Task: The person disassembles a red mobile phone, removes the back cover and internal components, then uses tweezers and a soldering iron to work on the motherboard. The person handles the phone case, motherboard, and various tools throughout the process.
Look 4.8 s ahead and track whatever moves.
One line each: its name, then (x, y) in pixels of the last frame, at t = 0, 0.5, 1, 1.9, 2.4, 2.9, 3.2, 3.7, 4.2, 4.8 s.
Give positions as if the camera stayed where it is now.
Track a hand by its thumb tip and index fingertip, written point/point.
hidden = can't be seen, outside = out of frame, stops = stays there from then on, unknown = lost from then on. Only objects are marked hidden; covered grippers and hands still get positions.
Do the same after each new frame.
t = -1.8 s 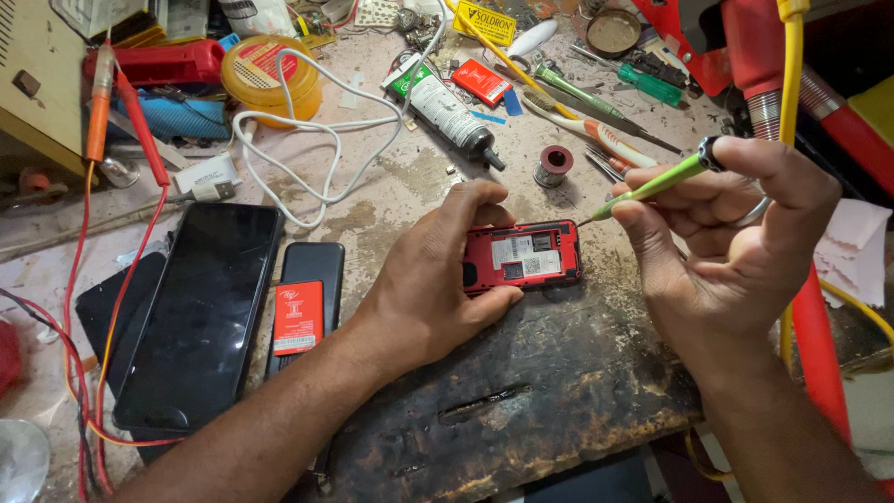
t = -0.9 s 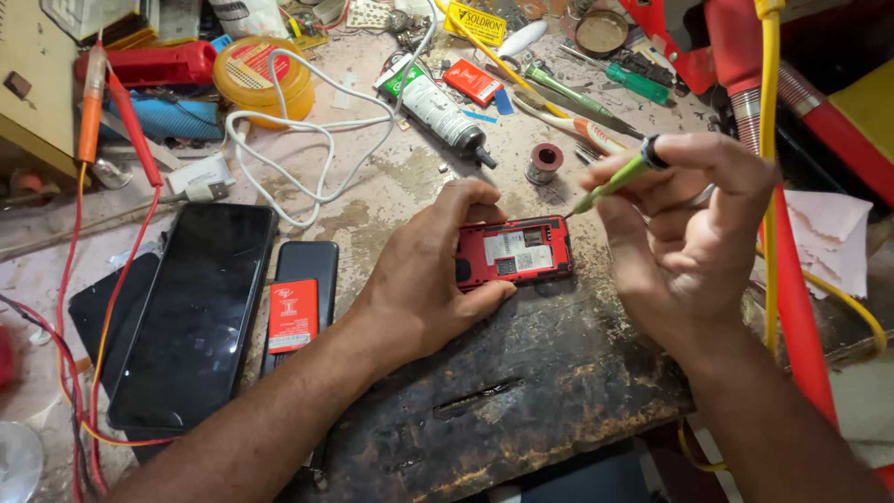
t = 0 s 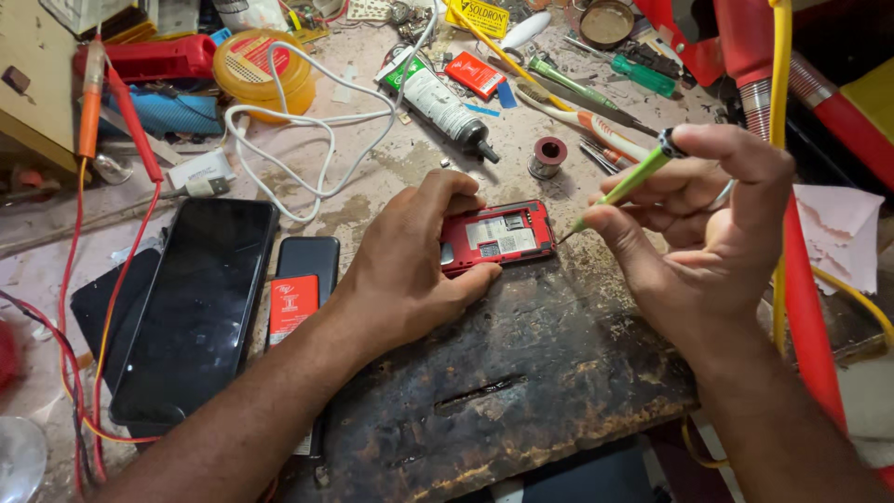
green precision screwdriver: (626, 184) (613, 194) (572, 207) (611, 198) (617, 183) (644, 124) (655, 112) (678, 151) stops
red phone back housing: (497, 236) (497, 235) (498, 235) (496, 235) (496, 235) (465, 257) (463, 248) (463, 229) (463, 208) (466, 193)
black phone front housing: hidden hidden hidden hidden hidden (494, 232) (497, 232) (502, 207) (435, 141) (417, 142)
metal tweezers: (599, 156) (599, 156) (599, 156) (599, 156) (599, 156) (599, 156) (599, 156) (609, 170) (634, 111) (560, 161)
left hand: (490, 270)/(469, 189) (492, 269)/(471, 188) (492, 271)/(471, 188) (493, 273)/(473, 193) (494, 283)/(489, 214) (472, 202)/(457, 194) (473, 270)/(473, 205) (474, 240)/(481, 165) (456, 191)/(420, 107) (449, 181)/(385, 101)
right hand: (592, 209)/(686, 151) (585, 220)/(656, 162) (565, 228)/(606, 159) (564, 215)/(624, 150) (580, 199)/(639, 122) (611, 168)/(606, 137) (631, 144)/(628, 119) (620, 188)/(629, 167) (627, 141)/(634, 123) (532, 173)/(545, 159)

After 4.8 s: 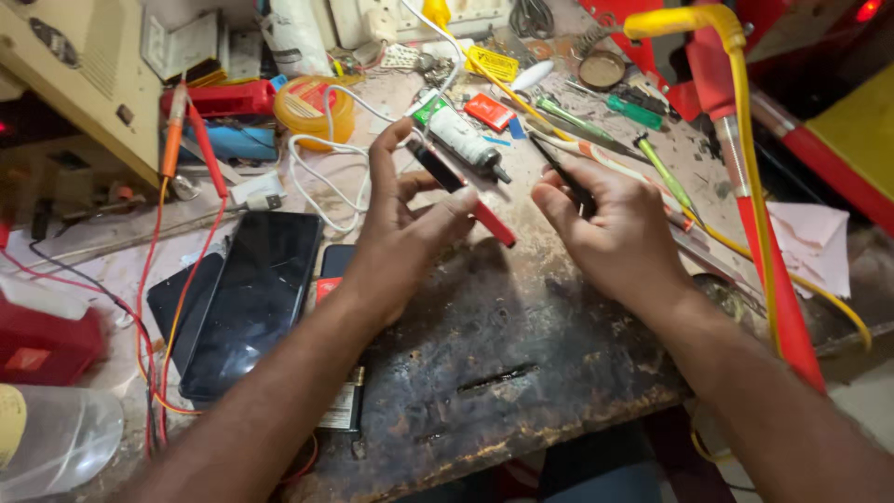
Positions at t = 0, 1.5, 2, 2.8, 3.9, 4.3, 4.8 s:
red phone back housing: (482, 212) (490, 230) (477, 216) (478, 216) (480, 189) (545, 256) (514, 235)
metal tweezers: (564, 176) (604, 172) (633, 188) (623, 217) (644, 181) (684, 171) (677, 173)
left hand: (467, 201)/(411, 133) (497, 220)/(488, 190) (479, 209)/(483, 177) (475, 203)/(488, 176) (439, 179)/(440, 157) (536, 261)/(528, 220) (513, 229)/(507, 180)
right hand: (541, 195)/(552, 183) (631, 133)/(593, 149) (553, 212)/(579, 179) (547, 220)/(570, 201) (572, 204)/(600, 170) (589, 178)/(627, 145) (593, 183)/(625, 164)

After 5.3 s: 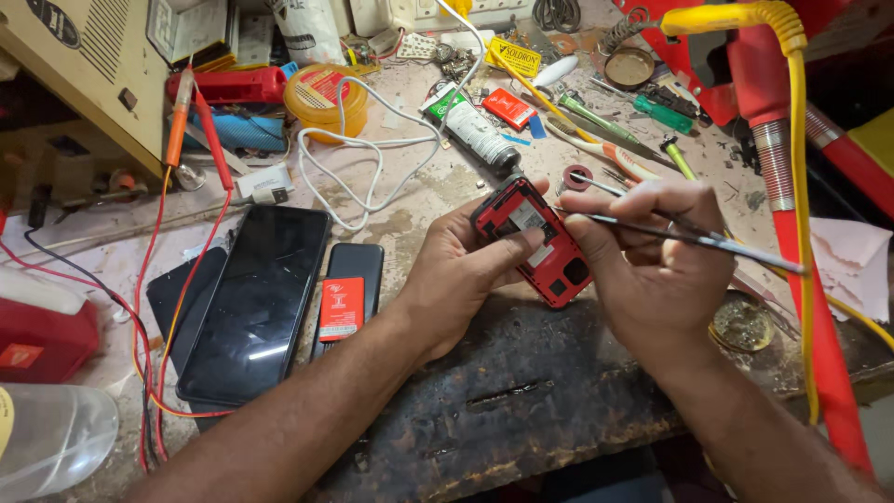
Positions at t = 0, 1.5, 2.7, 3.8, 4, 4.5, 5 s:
red phone back housing: (532, 243) (543, 238) (536, 226) (547, 229) (560, 240) (558, 206) (549, 205)
black phone front housing: hidden hidden hidden (531, 245) (542, 254) (533, 232) (500, 229)
phone motherboard: hidden hidden hidden hidden hidden (543, 247) (512, 253)
metal tweezers: (691, 236) (739, 187) (728, 229) (665, 255) (697, 251) (692, 248) (688, 263)
left hand: (534, 238)/(543, 190) (531, 279)/(510, 194) (528, 273)/(509, 186) (520, 261)/(548, 168) (533, 270)/(567, 189) (511, 268)/(504, 150) (510, 214)/(495, 153)
right hand: (579, 221)/(630, 202) (619, 191)/(654, 170) (610, 216)/(659, 200) (550, 259)/(596, 211) (577, 254)/(625, 209) (581, 270)/(640, 213) (595, 271)/(647, 229)

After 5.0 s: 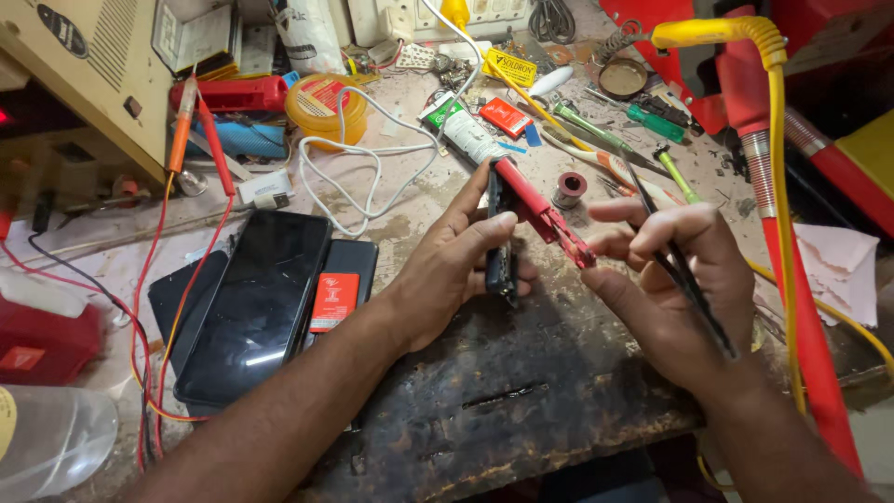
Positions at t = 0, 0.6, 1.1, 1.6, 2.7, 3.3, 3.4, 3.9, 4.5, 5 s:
red phone back housing: (543, 211) (567, 224) (676, 169) (656, 161) stops
black phone front housing: (497, 235) (492, 244) (494, 241) (503, 242) (550, 305) (539, 277) stops
phone motherboard: (508, 258) (499, 263) (494, 262) (502, 266) (561, 280) (542, 265) (540, 266) (542, 267) stops
metal tweezers: (680, 268) (665, 304) (673, 267) (645, 286) (655, 249) (750, 214) (756, 224) (720, 238) (692, 218) (697, 196)
left hand: (507, 220)/(492, 160) (503, 236)/(496, 163) (481, 231)/(501, 184) (487, 229)/(513, 175) (558, 318)/(564, 286) (560, 304)/(551, 252) (556, 304)/(546, 255) (572, 313)/(545, 257) (564, 318)/(538, 249) (560, 322)/(540, 259)
right hand: (590, 276)/(641, 235) (608, 292)/(624, 280) (689, 257)/(656, 242) (622, 271)/(628, 255) (605, 226)/(607, 186) (639, 227)/(688, 190) (623, 238)/(681, 198) (596, 246)/(644, 209) (587, 240)/(625, 204) (599, 229)/(634, 190)

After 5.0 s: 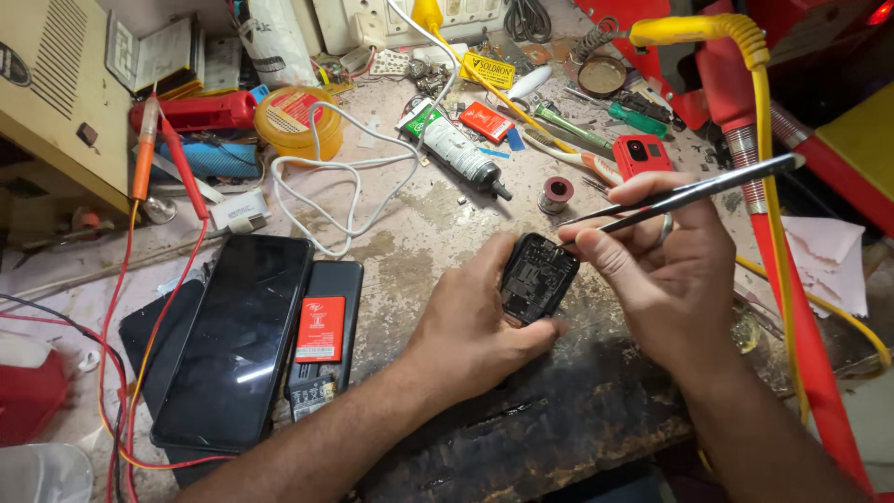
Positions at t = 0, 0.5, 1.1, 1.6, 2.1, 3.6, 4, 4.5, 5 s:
black phone front housing: (535, 284) (526, 286) (522, 265) (525, 264) (531, 261) (504, 244) (505, 244) (505, 238) (525, 237)
phone motherboard: (538, 277) (531, 275) (515, 243) (519, 240) (525, 238) (488, 234) (491, 234) (486, 230) (501, 241)
metal tweezers: (684, 194) (733, 201) (669, 222) (665, 229) (670, 195) (649, 292) (629, 309) (646, 270) (754, 206)
left hand: (554, 328)/(530, 264) (556, 326)/(516, 249) (477, 232)/(498, 218) (485, 233)/(501, 218) (489, 233)/(503, 215) (484, 248)/(465, 179) (490, 252)/(467, 179) (485, 238)/(458, 172) (518, 277)/(468, 217)
right hand: (588, 232)/(620, 191) (614, 230)/(650, 194) (583, 250)/(609, 217) (581, 247)/(610, 216) (600, 222)/(616, 198) (546, 289)/(582, 259) (539, 289)/(568, 276) (567, 275)/(609, 247) (655, 214)/(711, 175)

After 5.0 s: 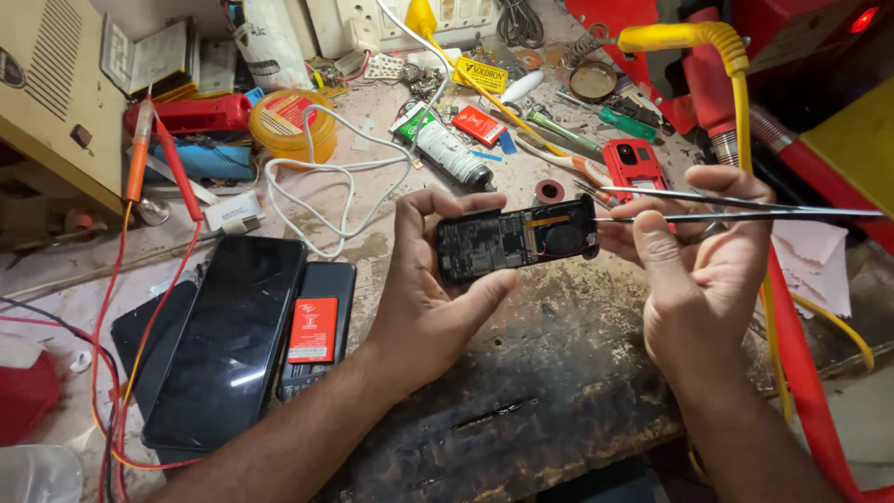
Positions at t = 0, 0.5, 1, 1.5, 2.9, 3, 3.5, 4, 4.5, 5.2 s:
black phone front housing: (517, 239) (518, 248) (507, 241) (501, 240) (502, 254) (504, 243) (492, 233) (465, 215) (464, 218) (435, 232)
phone motherboard: (493, 243) (494, 253) (483, 246) (478, 244) (525, 265) (527, 262) (522, 244) (581, 218) (540, 271) (509, 303)
metal tweezers: (740, 208) (730, 200) (751, 204) (698, 249) (590, 249) (604, 241) (627, 230) (714, 180) (654, 250) (603, 283)
left hand: (510, 279)/(461, 219) (516, 288)/(465, 232) (503, 281)/(472, 211) (497, 265)/(468, 210) (531, 305)/(511, 208) (527, 296)/(502, 191) (518, 280)/(490, 179) (474, 240)/(430, 162) (473, 252)/(452, 214) (512, 304)/(519, 283)
right hand: (645, 217)/(699, 178) (636, 213)/(680, 189) (647, 207)/(699, 185) (586, 261)/(627, 227) (534, 303)/(558, 254) (533, 304)/(595, 288) (543, 296)/(597, 271) (607, 266)/(652, 243) (575, 320)/(622, 297) (551, 334)/(596, 319)

